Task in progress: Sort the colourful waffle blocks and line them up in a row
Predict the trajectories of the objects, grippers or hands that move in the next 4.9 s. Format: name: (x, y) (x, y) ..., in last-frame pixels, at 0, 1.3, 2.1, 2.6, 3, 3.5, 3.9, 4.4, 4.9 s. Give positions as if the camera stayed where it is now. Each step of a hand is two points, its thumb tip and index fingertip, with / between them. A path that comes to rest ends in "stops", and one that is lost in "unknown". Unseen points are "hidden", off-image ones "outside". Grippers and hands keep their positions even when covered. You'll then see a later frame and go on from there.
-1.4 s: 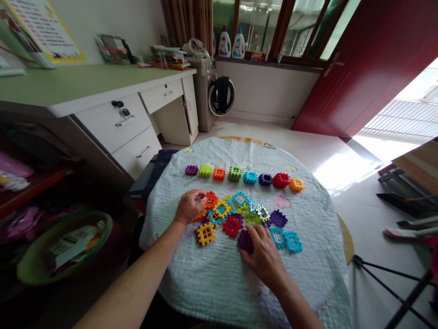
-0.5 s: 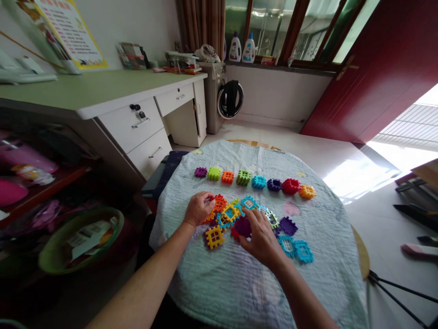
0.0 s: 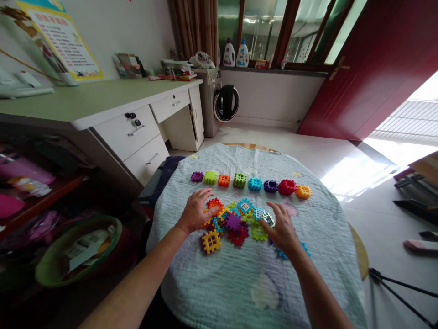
solid purple waffle block: (233, 221) (235, 221) (198, 173) stops
left hand: (217, 207)/(216, 197) (228, 229)/(238, 221) (195, 180)/(199, 171) (197, 183)/(201, 173) (196, 184)/(202, 170) (200, 211)/(207, 205) (202, 218)/(208, 210) (217, 227)/(218, 212) (227, 225)/(227, 214)
right hand: (262, 218)/(265, 204) (283, 207)/(284, 207) stops

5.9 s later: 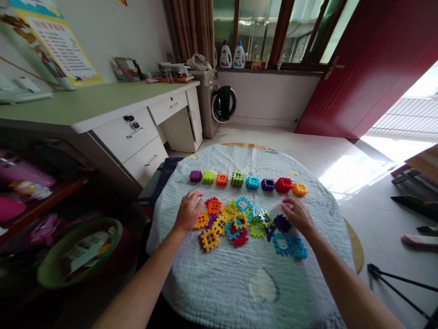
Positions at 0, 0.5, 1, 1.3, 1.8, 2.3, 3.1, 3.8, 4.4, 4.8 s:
yellow four-pane waffle block: (209, 239) (209, 239) (208, 240) (208, 240) (211, 239) (211, 238) (305, 189) (301, 186) stops
yellow open waffle block: (240, 220) (241, 220) hidden hidden hidden hidden (222, 226) stops
right hand: (281, 205)/(281, 204) (244, 229)/(238, 215) (214, 249)/(203, 233) (214, 248)/(205, 236) (215, 246)/(208, 232) (213, 247)/(207, 232) (306, 196)/(302, 184) (301, 194)/(297, 181) (303, 194)/(298, 182) (307, 189)/(307, 179)

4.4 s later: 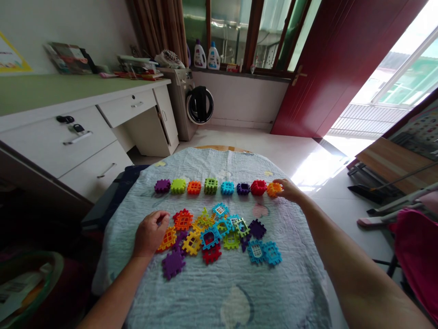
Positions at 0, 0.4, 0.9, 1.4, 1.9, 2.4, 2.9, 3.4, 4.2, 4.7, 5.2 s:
blue round-hole waffle block: (209, 238) (209, 238) (209, 238) (209, 238) (209, 238) (209, 238) (208, 237) (197, 233) stops
blue four-pane waffle block: (234, 223) (234, 223) (234, 223) (236, 222) (227, 226) (223, 232) (223, 234) (223, 236) (223, 234) (231, 188) (228, 185)
left hand: (167, 216)/(168, 218) (167, 216)/(168, 218) (166, 217)/(169, 218) (167, 217)/(169, 218) (166, 217)/(169, 219) (167, 217)/(168, 219) (206, 255)/(210, 224) (196, 236)/(199, 228) (155, 212)/(156, 210) (155, 214)/(156, 212) (154, 215)/(156, 213)
right hand: (277, 195)/(272, 183) (279, 190)/(279, 180) (241, 234)/(238, 218) (241, 229)/(233, 213) (233, 235)/(220, 218) (226, 241)/(215, 224) (220, 243)/(214, 230) (224, 245)/(217, 227) (227, 245)/(219, 229) (233, 196)/(231, 184) (229, 193)/(228, 182)

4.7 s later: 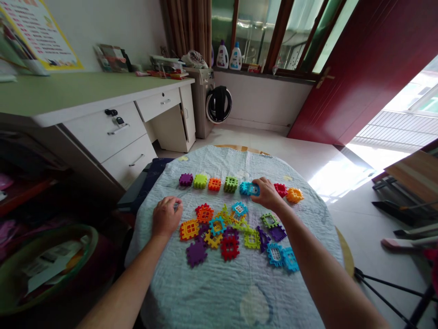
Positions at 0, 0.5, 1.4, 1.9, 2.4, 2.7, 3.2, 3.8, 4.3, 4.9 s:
blue waffle block with picture centre: (240, 209) (240, 209) (240, 208) (253, 214) stops
blue waffle block with picture centre: (275, 255) (275, 255) (275, 255) (275, 255) (275, 255) (276, 255) (269, 250) (250, 256) stops
blue square waffle block: (290, 260) (290, 260) (290, 260) (290, 260) (290, 260) (290, 260) (290, 260) (290, 260) (288, 258) (278, 259)
right hand: (253, 197)/(251, 185) (248, 193)/(247, 182) (247, 214)/(238, 209) (257, 210)/(252, 206) (277, 237)/(274, 233) (285, 268)/(275, 245) (270, 259)/(264, 249) (282, 239)/(278, 231) (281, 255)/(273, 251) (275, 265)/(268, 246)

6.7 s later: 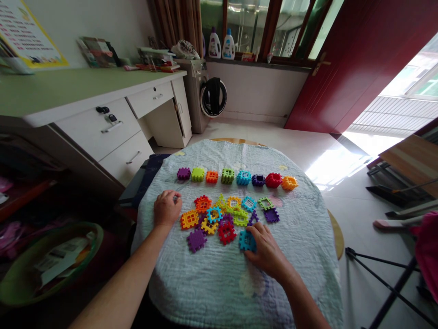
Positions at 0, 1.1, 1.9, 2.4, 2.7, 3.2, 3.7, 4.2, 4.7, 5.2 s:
blue waffle block with picture centre: (246, 242) (246, 176) (243, 176) hidden hidden hidden hidden hidden hidden hidden
blue square waffle block: (247, 239) (247, 173) stops
right hand: (250, 250)/(244, 235) (247, 178)/(245, 168) (244, 182)/(242, 169) (279, 196)/(279, 196) (275, 206)/(275, 204) (274, 210)/(270, 206) (277, 211)/(272, 206) (273, 213)/(265, 209) (273, 208)/(273, 206) (272, 208)/(271, 203)

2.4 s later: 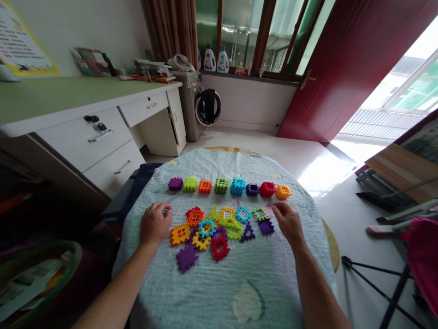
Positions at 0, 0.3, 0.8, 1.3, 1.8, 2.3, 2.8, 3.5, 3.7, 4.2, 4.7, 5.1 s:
green open waffle block: (259, 214) (259, 214) (259, 214) (259, 214) (259, 215) (268, 212) (266, 213) (261, 207) (241, 193) (221, 183) stops
right hand: (273, 206)/(273, 206) (270, 216)/(270, 215) (269, 221)/(265, 216) (272, 222)/(266, 216) (268, 224)/(260, 219) (268, 219)/(268, 216) (266, 219)/(266, 213) (262, 215)/(264, 209) (241, 202)/(243, 187) (223, 186)/(220, 177) (201, 242)/(196, 227) (203, 241)/(196, 234)

